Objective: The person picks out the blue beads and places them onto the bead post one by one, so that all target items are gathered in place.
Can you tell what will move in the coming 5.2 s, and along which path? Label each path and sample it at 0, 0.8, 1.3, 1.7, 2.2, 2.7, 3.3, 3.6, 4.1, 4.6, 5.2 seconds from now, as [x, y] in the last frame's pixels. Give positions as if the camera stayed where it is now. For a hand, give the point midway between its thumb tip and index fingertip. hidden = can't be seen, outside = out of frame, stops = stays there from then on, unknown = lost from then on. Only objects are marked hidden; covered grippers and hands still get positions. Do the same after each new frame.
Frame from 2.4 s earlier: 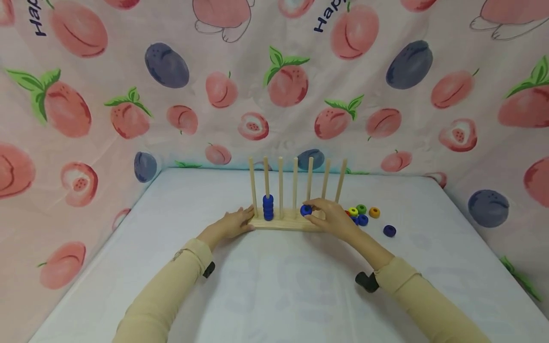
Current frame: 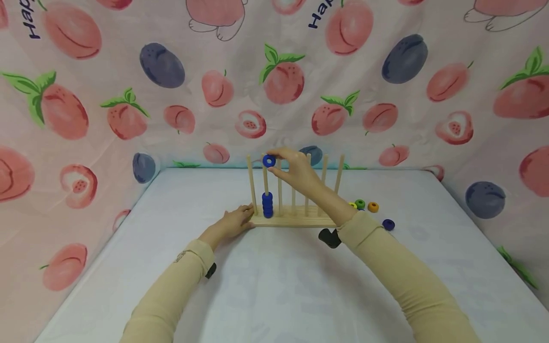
blue bead: [269, 161] [264, 150] [264, 152] [263, 155] [267, 191] stops
right hand: [269, 161] [263, 151] [264, 153] [262, 155] [263, 156] [268, 154] [276, 160] [283, 166] [302, 170] [320, 178] [337, 188]

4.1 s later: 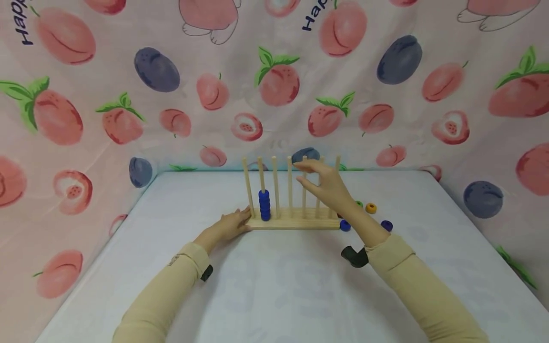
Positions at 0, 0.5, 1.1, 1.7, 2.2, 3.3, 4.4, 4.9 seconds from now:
right hand: [297, 173] [316, 180] [333, 189] [346, 195] [356, 203] [359, 214] stops

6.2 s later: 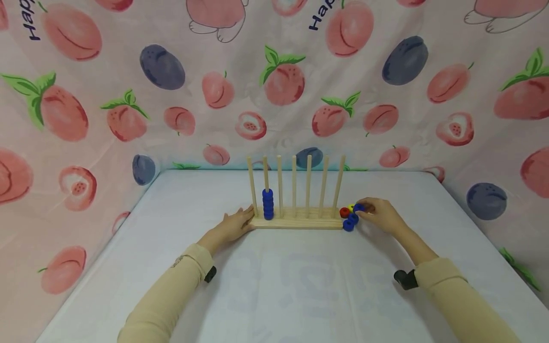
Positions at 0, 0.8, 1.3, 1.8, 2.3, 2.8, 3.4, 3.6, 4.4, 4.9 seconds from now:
blue bead: [359, 209] [343, 209] [331, 209] [315, 207] [301, 202] [289, 195] [282, 182] [280, 179] [271, 163] [269, 156]
right hand: [357, 209] [343, 208] [331, 209] [315, 207] [301, 202] [290, 196] [283, 183] [280, 179] [271, 163] [269, 156]

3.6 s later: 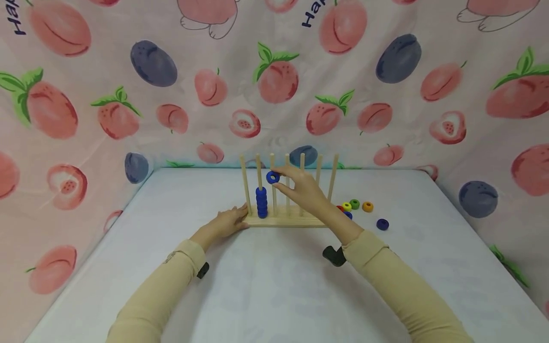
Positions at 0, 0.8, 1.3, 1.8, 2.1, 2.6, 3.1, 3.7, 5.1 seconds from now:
blue bead: [273, 177] [263, 161] [262, 154] [258, 151] [259, 153] [261, 184] stops
right hand: [273, 177] [263, 161] [262, 154] [257, 152] [258, 154] [259, 155] [260, 145] [257, 154] [295, 186]

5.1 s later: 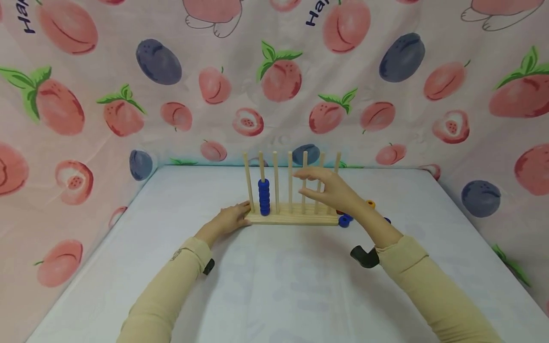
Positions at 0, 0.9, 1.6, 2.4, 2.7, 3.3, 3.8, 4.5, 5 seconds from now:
right hand: [298, 184] [334, 200] [349, 206] [355, 211] [351, 212] [349, 214] [350, 214] [353, 215] [357, 215]

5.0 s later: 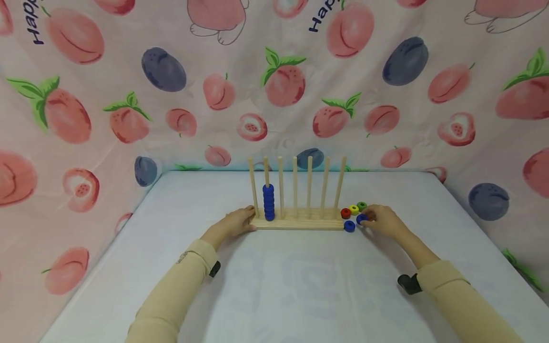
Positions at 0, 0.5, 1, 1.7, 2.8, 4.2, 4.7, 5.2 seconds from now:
blue bead: [361, 219] [360, 220] [355, 218] [345, 219] [320, 216] [285, 207] [275, 198] [273, 182]
right hand: [362, 219] [361, 219] [356, 217] [346, 218] [321, 214] [285, 206] [277, 197] [273, 182]

